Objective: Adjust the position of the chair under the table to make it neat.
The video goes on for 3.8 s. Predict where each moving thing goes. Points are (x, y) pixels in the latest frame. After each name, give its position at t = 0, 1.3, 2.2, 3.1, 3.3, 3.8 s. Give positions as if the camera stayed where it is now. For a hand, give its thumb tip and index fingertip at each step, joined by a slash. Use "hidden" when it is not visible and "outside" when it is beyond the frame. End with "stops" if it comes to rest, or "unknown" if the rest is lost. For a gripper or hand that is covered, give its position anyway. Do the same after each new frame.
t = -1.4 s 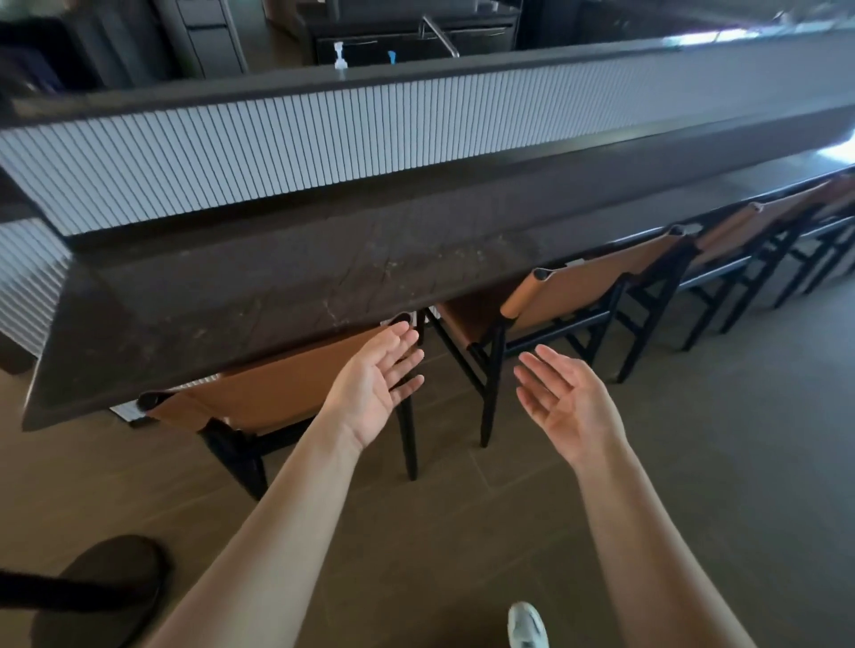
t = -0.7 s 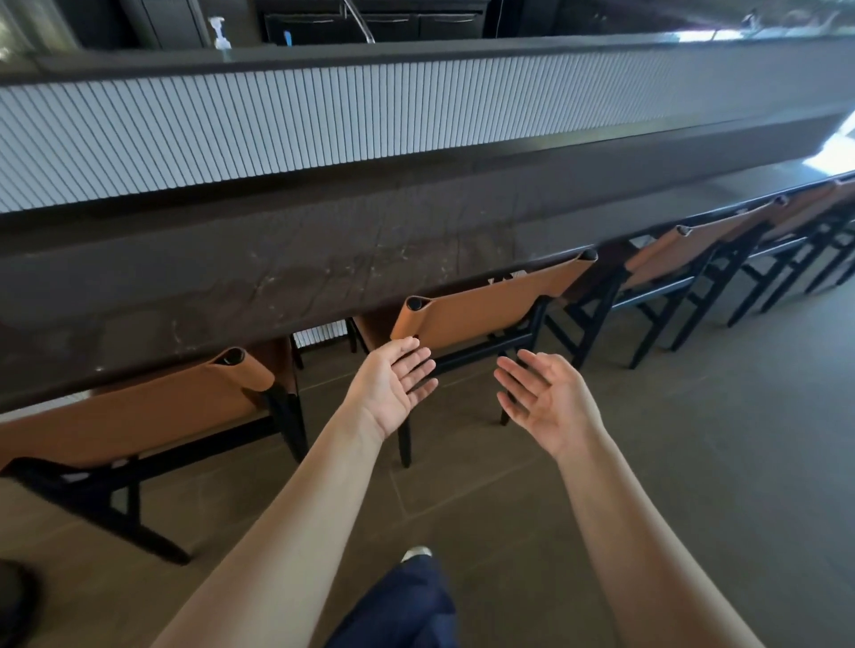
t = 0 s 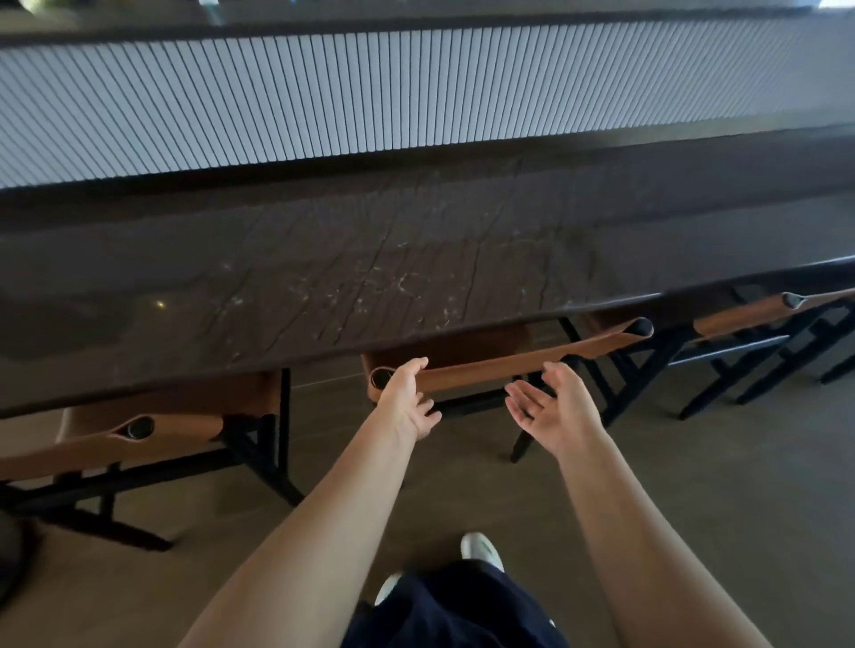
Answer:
tan leather chair with black frame: (492, 371) (451, 382) (428, 384) stops
left hand: (434, 361)/(419, 382) (377, 384)/(366, 374) (424, 375)/(420, 370) (689, 433)/(699, 432) (739, 410)/(746, 411) (792, 323)/(797, 329)
right hand: (536, 367)/(534, 372) (508, 351)/(511, 338) (579, 355)/(556, 350) outside outside outside

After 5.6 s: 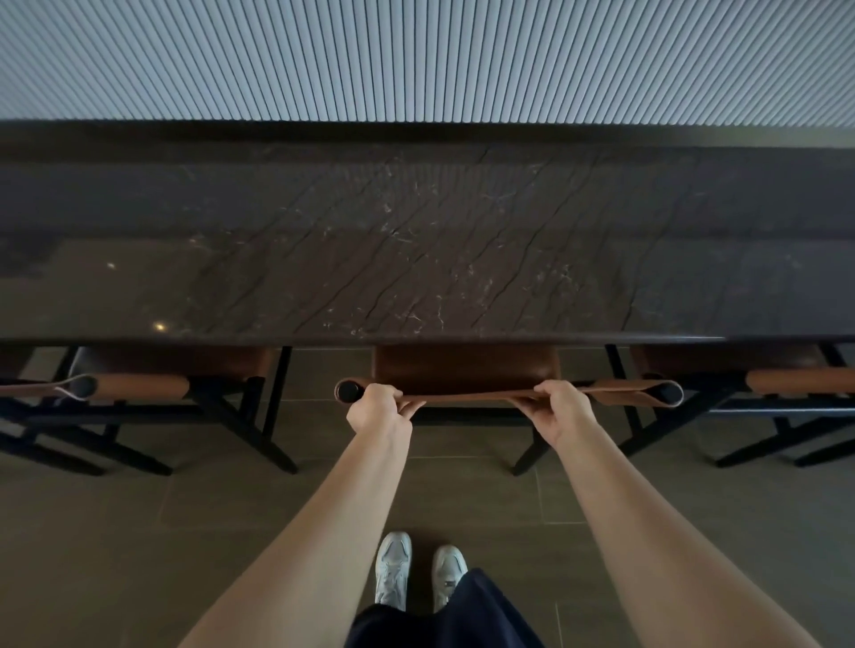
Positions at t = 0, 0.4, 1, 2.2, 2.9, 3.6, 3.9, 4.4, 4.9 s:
tan leather chair with black frame: (484, 397) (439, 394) (434, 391) (412, 386) stops
tan leather chair with black frame: (795, 383) (795, 383) (795, 383) (795, 383) (795, 383) (795, 383) (795, 383) outside outside
left hand: (403, 401)/(394, 386) (340, 397)/(331, 382) (334, 386)/(331, 377) (553, 441)/(562, 432) outside outside outside outside outside/(839, 374)
right hand: (531, 393)/(535, 379) (472, 389)/(488, 372) (472, 380)/(474, 372) (731, 503)/(711, 482) outside outside outside outside outside

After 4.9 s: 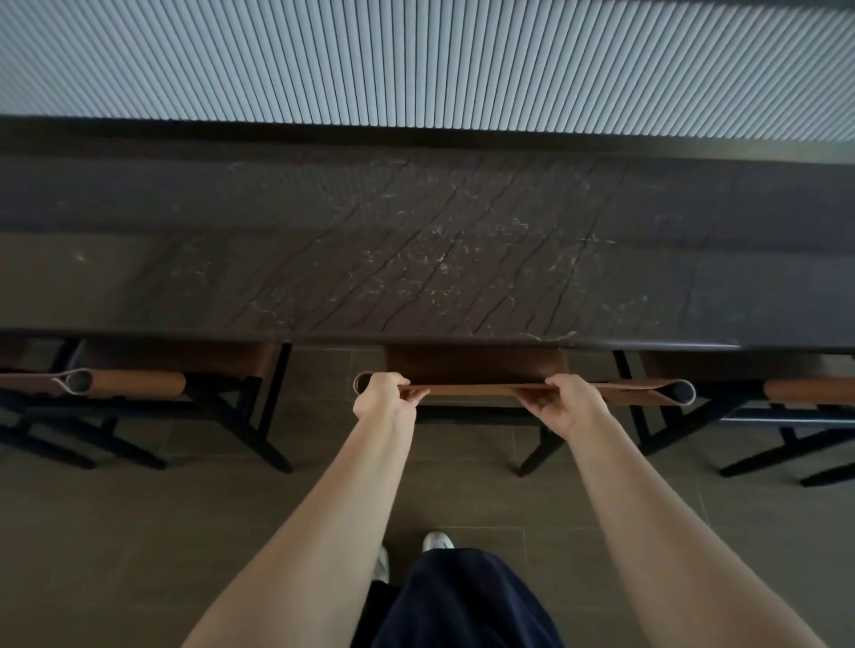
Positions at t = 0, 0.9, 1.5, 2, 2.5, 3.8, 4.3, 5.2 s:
tan leather chair with black frame: (104, 387) (104, 387) (104, 387) (104, 387) (56, 381) (77, 366) (77, 366) hidden
tan leather chair with black frame: (497, 391) (423, 388) (452, 382) stops
left hand: (411, 386)/(394, 376) (307, 378)/(300, 368) (245, 371)/(262, 388) (55, 406)/(77, 404) (29, 367)/(39, 357) (95, 388)/(129, 387) (351, 429)/(370, 410) outside
right hand: (545, 386)/(542, 376) (442, 373)/(449, 360) (382, 379)/(387, 388) (186, 411)/(183, 429) (92, 368)/(108, 374) (263, 412)/(255, 401) (523, 500)/(509, 465) outside

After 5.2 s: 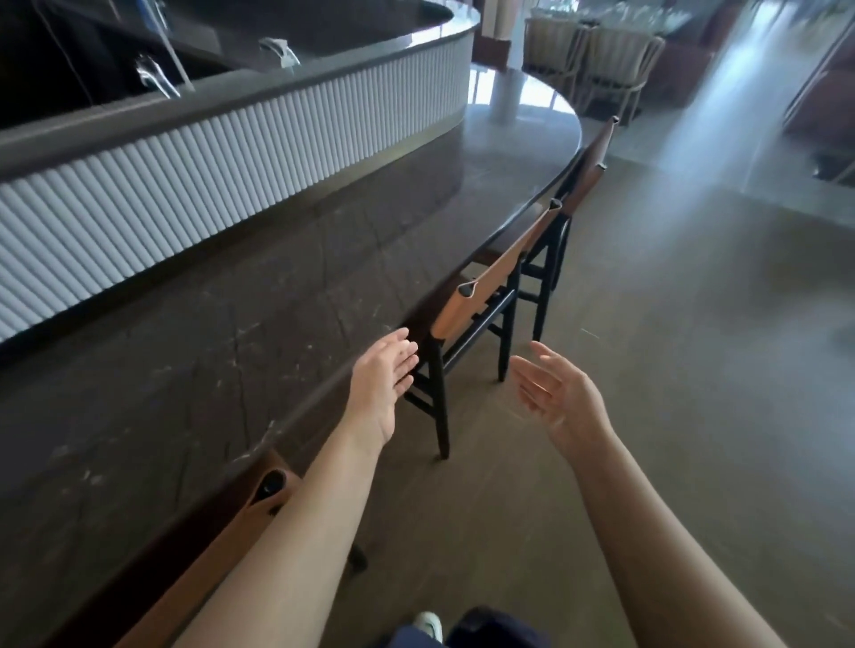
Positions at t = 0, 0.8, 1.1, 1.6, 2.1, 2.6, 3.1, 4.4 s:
tan leather chair with black frame: (489, 283) (489, 283) (489, 283) (489, 283) (488, 290) (480, 308) (445, 337) (440, 342)
left hand: (405, 343)/(413, 330) (514, 282)/(510, 292) (503, 266)/(492, 289) (488, 261)/(479, 282) (485, 279)/(470, 284) (478, 299)/(465, 295) (432, 333)/(414, 341) (430, 334)/(415, 338)
right hand: (540, 359)/(528, 345) (606, 276)/(594, 270) (571, 247)/(563, 246) (537, 232)/(533, 239) (513, 236)/(510, 244) (511, 262)/(503, 265) (478, 283)/(469, 284) (482, 275)/(475, 280)

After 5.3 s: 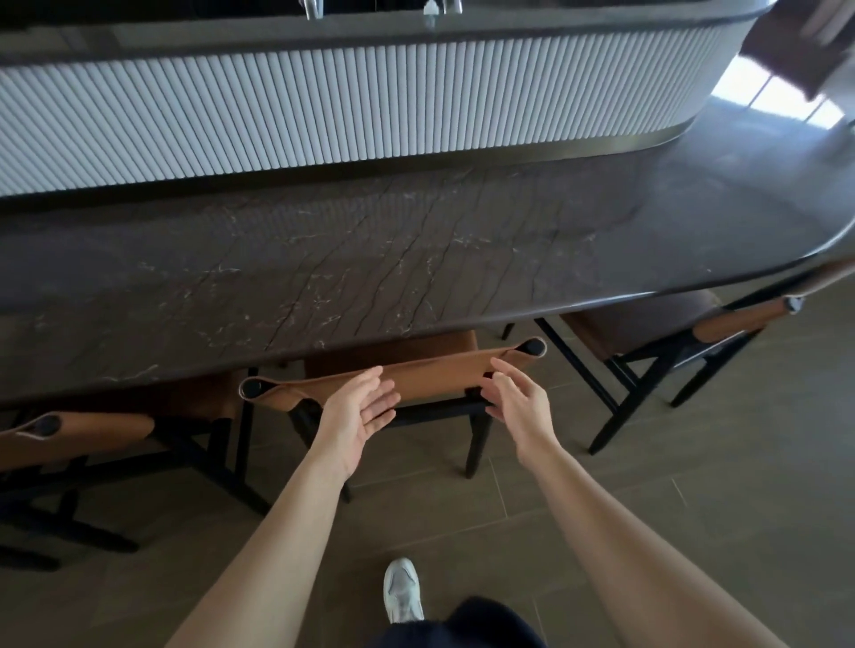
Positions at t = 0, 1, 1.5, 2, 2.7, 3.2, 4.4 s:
tan leather chair with black frame: (748, 318) (748, 318) (748, 318) (748, 318) (729, 315) (690, 331) (654, 336)
left hand: (373, 380)/(381, 369) (709, 353)/(720, 349) (769, 284)/(770, 300) (818, 282)/(793, 305) (802, 294)/(786, 294) (752, 299)/(742, 299) (712, 298)/(691, 301)
right hand: (498, 377)/(490, 358) outside outside outside (827, 271)/(814, 271) (793, 285)/(789, 282) (761, 295)/(746, 294)

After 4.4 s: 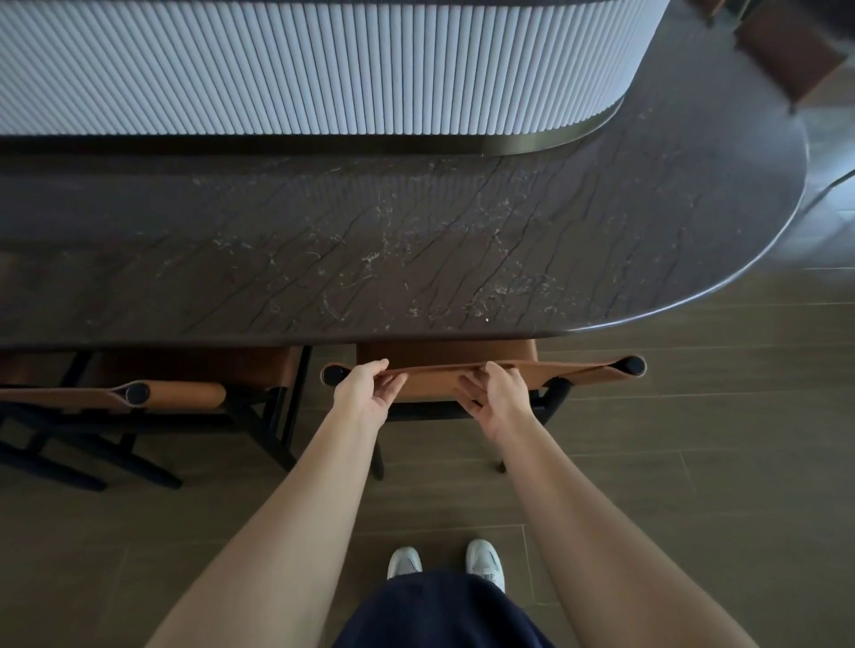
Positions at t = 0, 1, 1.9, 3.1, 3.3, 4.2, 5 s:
tan leather chair with black frame: (465, 379) (402, 350) (402, 350) hidden hidden hidden hidden
left hand: (396, 365)/(387, 362) (679, 398)/(681, 374) outside outside outside outside outside/(852, 2)
right hand: (485, 367)/(487, 360) outside outside outside outside outside outside

